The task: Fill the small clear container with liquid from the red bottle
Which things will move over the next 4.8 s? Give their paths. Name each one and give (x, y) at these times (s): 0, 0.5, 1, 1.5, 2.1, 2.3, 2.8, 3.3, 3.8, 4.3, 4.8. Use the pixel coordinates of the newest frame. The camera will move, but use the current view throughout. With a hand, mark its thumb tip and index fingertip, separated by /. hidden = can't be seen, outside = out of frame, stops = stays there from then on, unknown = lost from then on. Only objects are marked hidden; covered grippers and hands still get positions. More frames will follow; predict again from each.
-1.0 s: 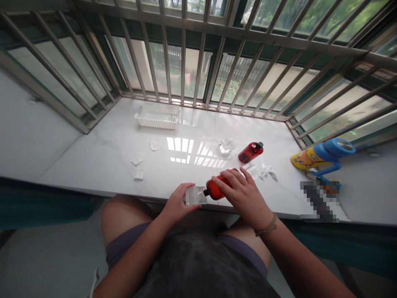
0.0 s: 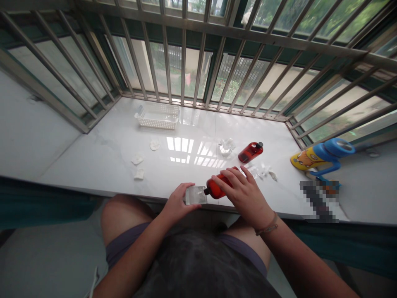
red bottle: (219, 185) (218, 185) (220, 192) (232, 187) (230, 184) (230, 184) (232, 183) stops
small clear square container: (195, 195) (195, 195) (196, 194) (194, 187) stops
left hand: (200, 205)/(195, 186) (200, 206)/(195, 186) (201, 205)/(195, 186) (197, 194)/(191, 177) (193, 191)/(189, 173) (201, 193)/(193, 171) (231, 210)/(241, 186) (228, 205)/(243, 187) (226, 204)/(241, 188) stops
right hand: (228, 187)/(213, 178) (226, 187)/(214, 177) (225, 199)/(222, 181) (226, 193)/(236, 178) (248, 180)/(252, 175) (248, 178)/(249, 174) (253, 184)/(251, 174) (249, 185)/(245, 177) (243, 183)/(242, 170) (252, 181)/(250, 168) (245, 185)/(248, 166)

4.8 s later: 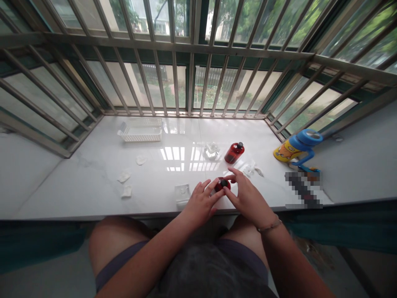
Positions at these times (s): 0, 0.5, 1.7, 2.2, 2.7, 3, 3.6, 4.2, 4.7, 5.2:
red bottle: (221, 187) (222, 187) (225, 187) (237, 171) stops
small clear square container: (182, 195) (182, 195) (182, 195) (182, 195) (182, 194) (182, 194) (192, 198) stops
black bottle cap: (224, 182) (225, 184) (228, 182) (242, 165) stops
clear pump top: (248, 169) (248, 169) (248, 169) (249, 168) (250, 167) (250, 167) (208, 184) (197, 194) stops
left hand: (213, 208)/(225, 190) (213, 209)/(225, 192) (215, 214)/(230, 198) (182, 199)/(182, 186) (180, 202)/(179, 186) (182, 201)/(179, 184) (193, 205)/(189, 187) stops
right hand: (226, 188)/(227, 169) (223, 186)/(222, 168) (228, 184)/(226, 179) (242, 165)/(247, 158) (256, 173)/(247, 169) (257, 170)/(252, 164) (206, 190)/(219, 171) (193, 199)/(199, 181) (196, 202)/(204, 183) (194, 199)/(200, 182)

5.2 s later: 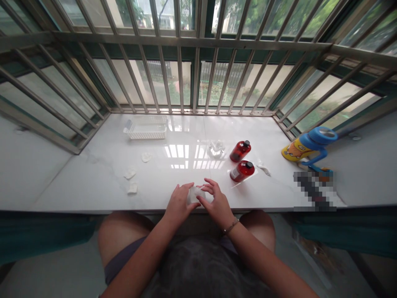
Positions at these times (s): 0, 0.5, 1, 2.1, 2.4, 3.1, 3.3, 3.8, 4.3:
small clear square container: (195, 196) (195, 196) (196, 197) (196, 196) (195, 196) (195, 196) (196, 197) (216, 174) (219, 170)
clear pump top: (201, 192) (201, 191) (201, 192) (200, 191) (200, 191) (200, 191) (201, 192) (220, 168) (225, 165)
left hand: (198, 201)/(195, 185) (197, 201)/(194, 185) (194, 202)/(194, 186) (197, 201)/(195, 185) (198, 202)/(195, 185) (197, 201)/(194, 185) (197, 204)/(193, 183) (182, 227)/(184, 228) (180, 236)/(181, 239)
right hand: (199, 197)/(205, 180) (199, 198)/(207, 184) (201, 202)/(208, 185) (200, 199)/(207, 181) (197, 196)/(202, 183) (197, 193)/(204, 192) (197, 194)/(204, 192) (217, 168)/(223, 168) (225, 166)/(227, 163)

